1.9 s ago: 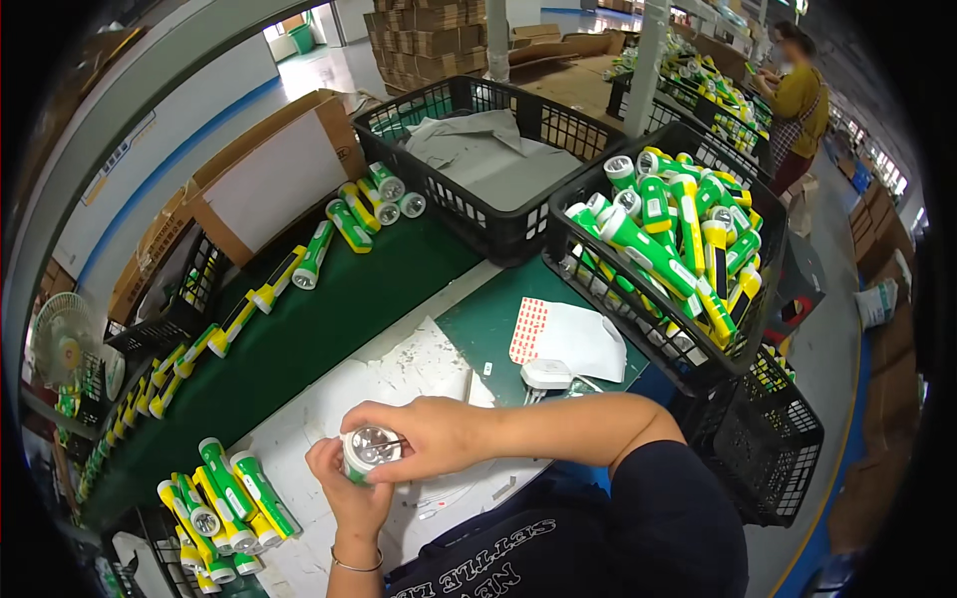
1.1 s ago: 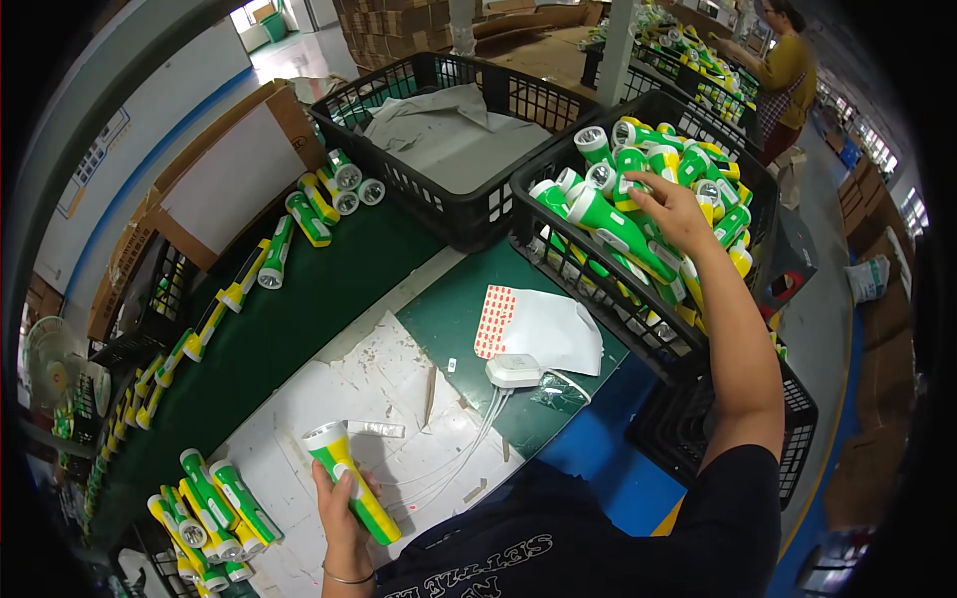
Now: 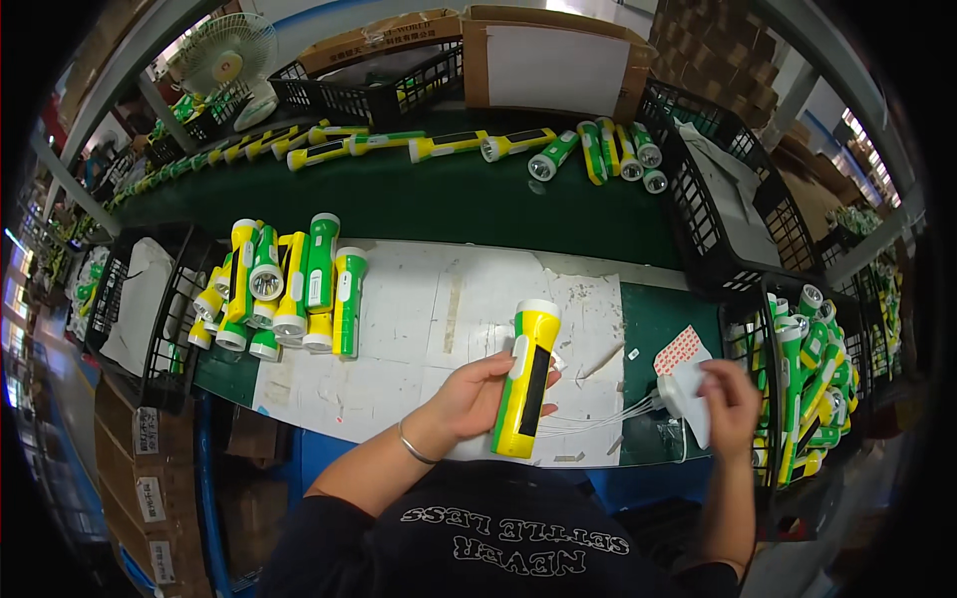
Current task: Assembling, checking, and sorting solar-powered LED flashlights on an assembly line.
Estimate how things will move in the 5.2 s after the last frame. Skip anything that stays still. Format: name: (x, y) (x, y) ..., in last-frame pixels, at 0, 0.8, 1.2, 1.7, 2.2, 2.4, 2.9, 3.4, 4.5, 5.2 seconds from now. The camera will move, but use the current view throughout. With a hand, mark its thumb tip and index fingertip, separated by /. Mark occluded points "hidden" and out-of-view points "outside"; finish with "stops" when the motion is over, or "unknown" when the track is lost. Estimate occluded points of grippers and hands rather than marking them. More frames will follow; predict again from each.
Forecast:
green and yellow solar flashlight: (525, 380) (503, 384) (501, 389) (510, 373) (495, 369) (504, 379) (510, 370) (499, 388) (512, 352) (520, 349)
white multi-head charging cable: (595, 420) (595, 420) (595, 420) (595, 420) (595, 420) (595, 420) (595, 420) (595, 420) (569, 396) (567, 396)
left hand: (507, 359)/(545, 354) (498, 349)/(525, 355) (503, 352)/(524, 364) (511, 347)/(523, 346) (473, 330)/(513, 343) (480, 335)/(517, 343) (516, 395)/(513, 365) (445, 418)/(452, 383) (497, 391)/(489, 341) (513, 384)/(499, 338)
right hand: (708, 382)/(703, 370) (503, 460)/(495, 458) (501, 462)/(496, 466) (529, 419)/(543, 419) (503, 500)/(524, 496) (502, 436)/(537, 441) (548, 381)/(564, 359) (555, 416)/(556, 355) (533, 378)/(532, 376) (540, 369)/(540, 366)

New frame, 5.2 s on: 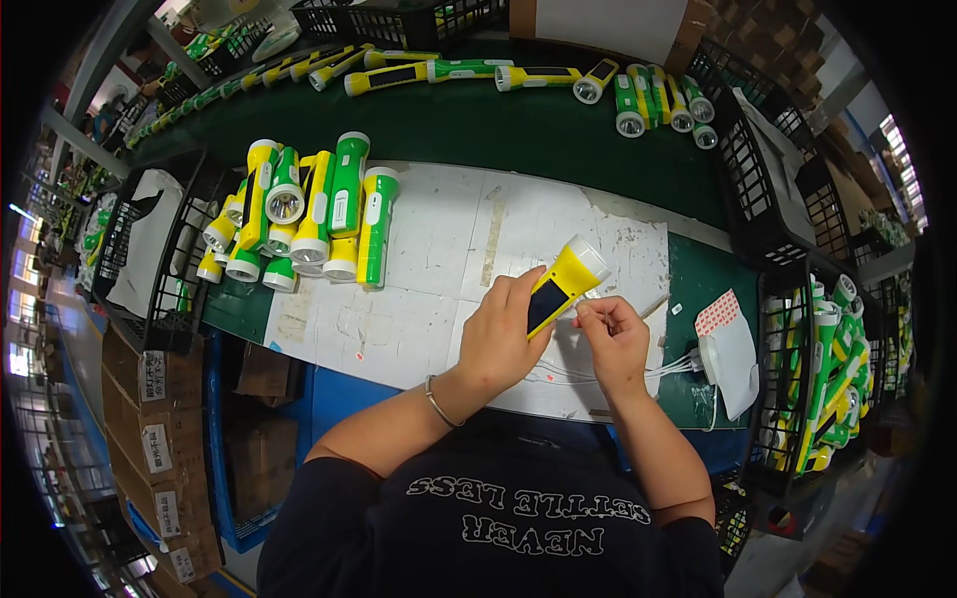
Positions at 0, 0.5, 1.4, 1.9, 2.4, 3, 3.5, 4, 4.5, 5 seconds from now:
green and yellow solar flashlight: (559, 289) (553, 276) (838, 337) hidden hidden hidden hidden hidden hidden hidden
green and yellow solar flashlight: (627, 105) (627, 105) (627, 105) (627, 105) (627, 105) (627, 105) (627, 105) (632, 176) (533, 317) (534, 325)
white multi-head charging cable: (606, 344) (632, 371) stops
left hand: (549, 326)/(538, 274) (552, 298)/(559, 273) (525, 290)/(544, 273) (536, 279)/(550, 267) (552, 284)/(566, 277) (554, 287)/(566, 277) (537, 284)/(550, 277) (548, 273)/(536, 216) (531, 287)/(560, 300) (533, 288)/(555, 303)
right hand: (578, 311)/(579, 309) (548, 349)/(567, 313) (829, 326)/(836, 325) (838, 386)/(854, 379) (815, 379)/(829, 369) (815, 364)/(836, 371) (688, 171)/(696, 140) (642, 219)/(632, 173) (591, 320)/(594, 275) (582, 358)/(586, 355)

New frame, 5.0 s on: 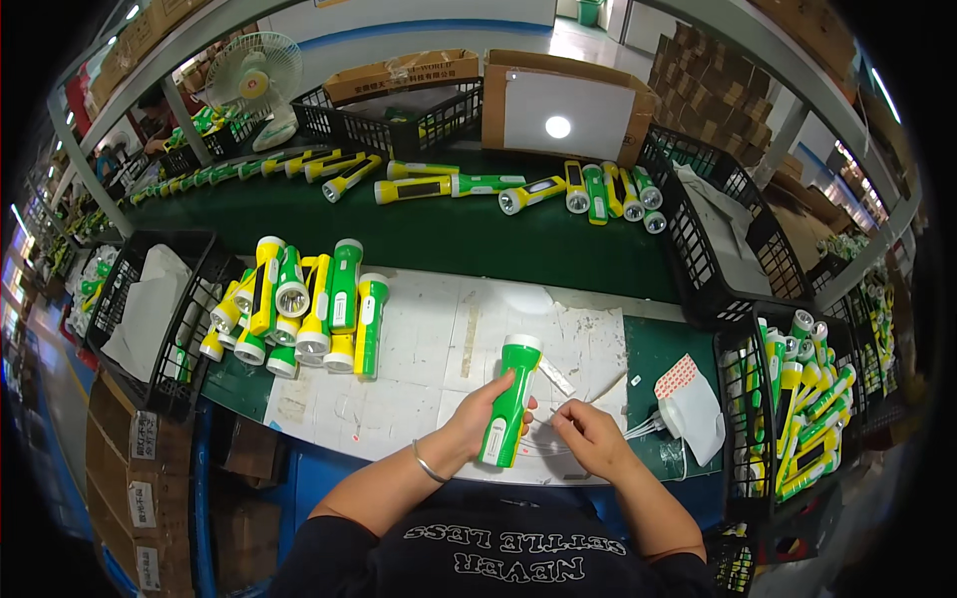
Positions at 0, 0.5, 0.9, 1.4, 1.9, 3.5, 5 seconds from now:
green and yellow solar flashlight: (510, 402) (515, 391) (506, 383) (524, 391) (504, 405) (528, 375) hidden
white multi-head charging cable: (628, 435) (628, 435) (628, 435) (628, 435) (628, 435) (579, 411) (577, 436)
left hand: (507, 371)/(527, 383) (502, 362)/(525, 368) (494, 356)/(513, 357) (520, 415)/(513, 380) (469, 434)/(469, 403) (524, 410)/(510, 367) (515, 378)/(522, 361)
right hand: (553, 426)/(558, 423) (524, 434)/(538, 435) (507, 421)/(535, 426) (550, 398)/(559, 358) (550, 427)/(549, 365) (551, 379)/(553, 386) (678, 265)/(693, 241)

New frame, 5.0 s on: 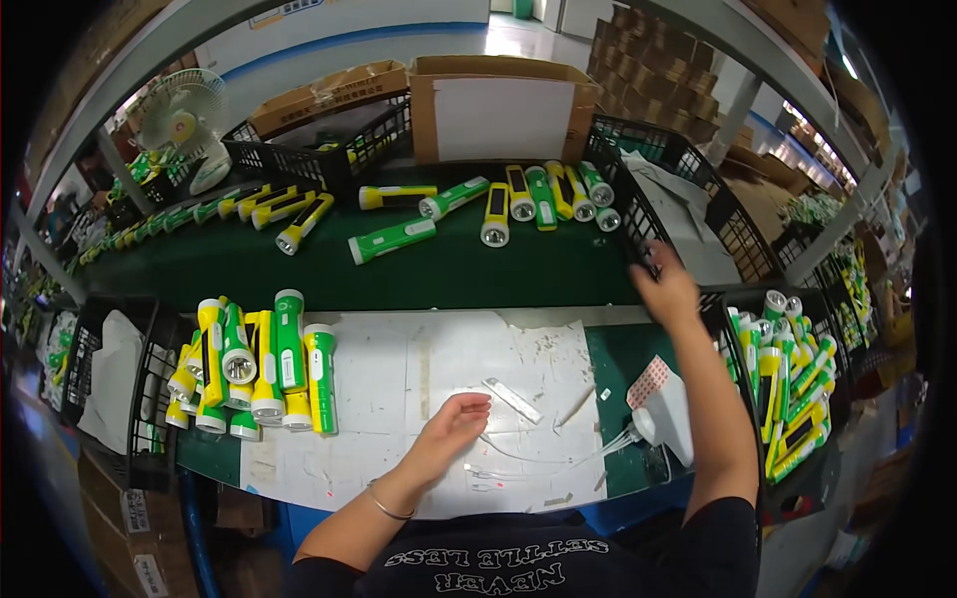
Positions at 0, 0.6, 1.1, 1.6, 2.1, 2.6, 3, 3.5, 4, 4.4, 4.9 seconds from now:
green and yellow solar flashlight: (495, 214) (491, 320) (477, 443) (481, 448) (473, 448) (466, 443) (487, 438) (477, 456) (467, 437) (490, 423) (457, 412)
left hand: (480, 424)/(486, 402) (472, 400)/(449, 346) (477, 407)/(496, 408) (485, 414)/(495, 408) (463, 408)/(484, 401) (481, 418)/(480, 401) (494, 458)/(486, 415) (447, 487)/(450, 453) (466, 484)/(467, 416) (475, 472)/(473, 406) (454, 430)/(453, 395)
right hand: (641, 274)/(655, 246) (506, 340)/(498, 294) (525, 443)/(527, 405) (515, 468)/(521, 465) (498, 496)/(508, 493) (487, 460)/(525, 462) (513, 443)/(515, 403) (527, 464)/(515, 404) (510, 433)/(512, 428) (522, 429)/(522, 427) (519, 450)/(522, 447)

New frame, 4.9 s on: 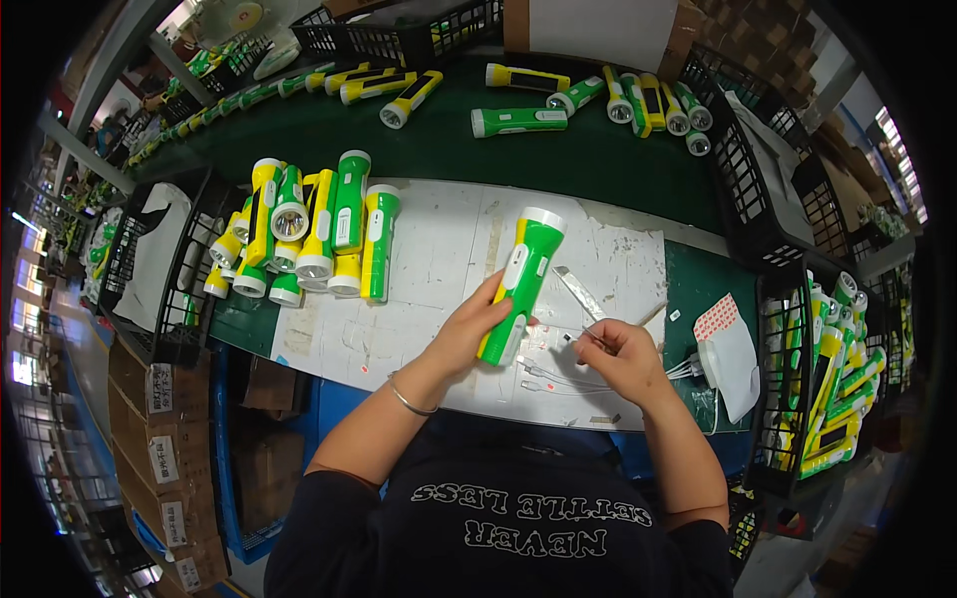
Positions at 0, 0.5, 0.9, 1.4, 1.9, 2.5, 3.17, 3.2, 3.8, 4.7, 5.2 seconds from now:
green and yellow solar flashlight: (520, 287) (550, 300) (747, 308) (822, 308) hidden hidden hidden hidden hidden hidden hidden
green and yellow solar flashlight: (652, 102) (652, 102) (652, 102) (652, 102) (661, 108) (562, 276) (542, 314) (542, 316) (550, 320) (527, 331) (543, 337)
white multi-head charging cable: (616, 368) (634, 376) stops
left hand: (511, 309)/(516, 273) (536, 315)/(565, 283) (550, 342)/(585, 303) (571, 572)/(594, 590) (560, 475)/(581, 500) (547, 237)/(577, 248) (542, 272)/(566, 286) (542, 274)/(567, 287) (560, 286)/(568, 291) (546, 308)/(549, 298) (502, 364)/(515, 322)
right hand: (576, 348)/(578, 346) (544, 378)/(576, 325) (702, 343)/(732, 320) (810, 294)/(829, 286) (642, 161)/(645, 136) (566, 387)/(560, 338) (577, 380)/(588, 345) (578, 380)/(588, 348) (580, 362)/(583, 358) (577, 331)/(611, 352) (596, 368)/(596, 303)

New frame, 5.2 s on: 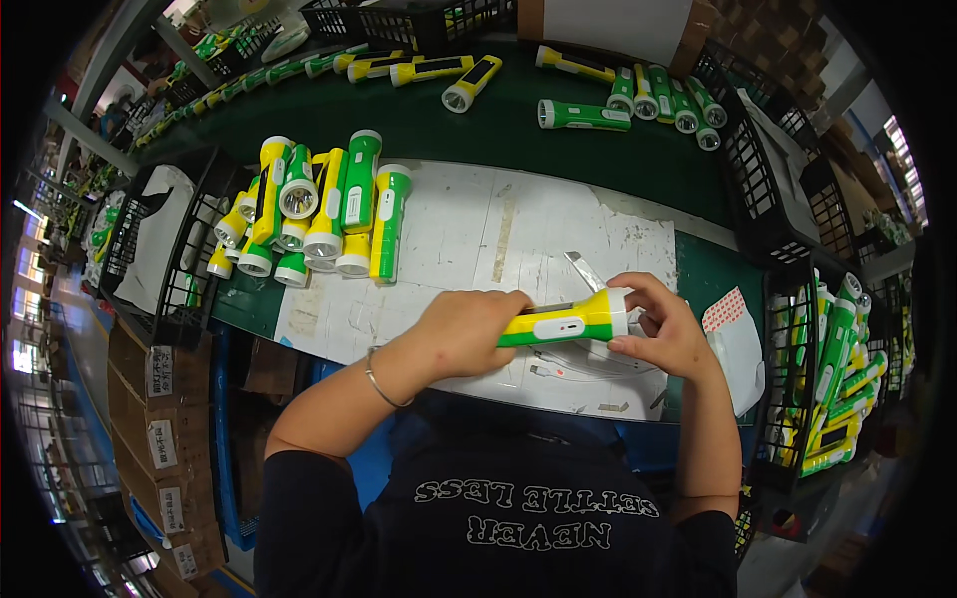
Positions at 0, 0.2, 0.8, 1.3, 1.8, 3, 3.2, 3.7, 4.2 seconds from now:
green and yellow solar flashlight: (556, 321) (553, 321) (546, 285) (560, 281) (570, 281) hidden hidden hidden hidden
green and yellow solar flashlight: (585, 117) (585, 117) (585, 117) (585, 117) (585, 117) (585, 117) (619, 115) (574, 243) (566, 315)
white multi-head charging cable: (606, 374) (606, 374) (626, 340) (625, 327) (626, 332) (619, 364) stops
left hand: (513, 348)/(527, 306) (484, 351)/(494, 313) (532, 347)/(534, 281) (544, 336)/(543, 269) (546, 324)/(549, 260) (549, 283)/(565, 274) (518, 277)/(532, 268) (554, 236)/(569, 236) (562, 275)/(577, 288)
right hand: (608, 354)/(609, 289) (618, 354)/(619, 287) (580, 314)/(588, 306) (590, 302)/(590, 306) (590, 301)/(590, 308) (696, 176)/(703, 157) (640, 149)/(633, 127) (576, 266)/(602, 262) (613, 344)/(615, 340)

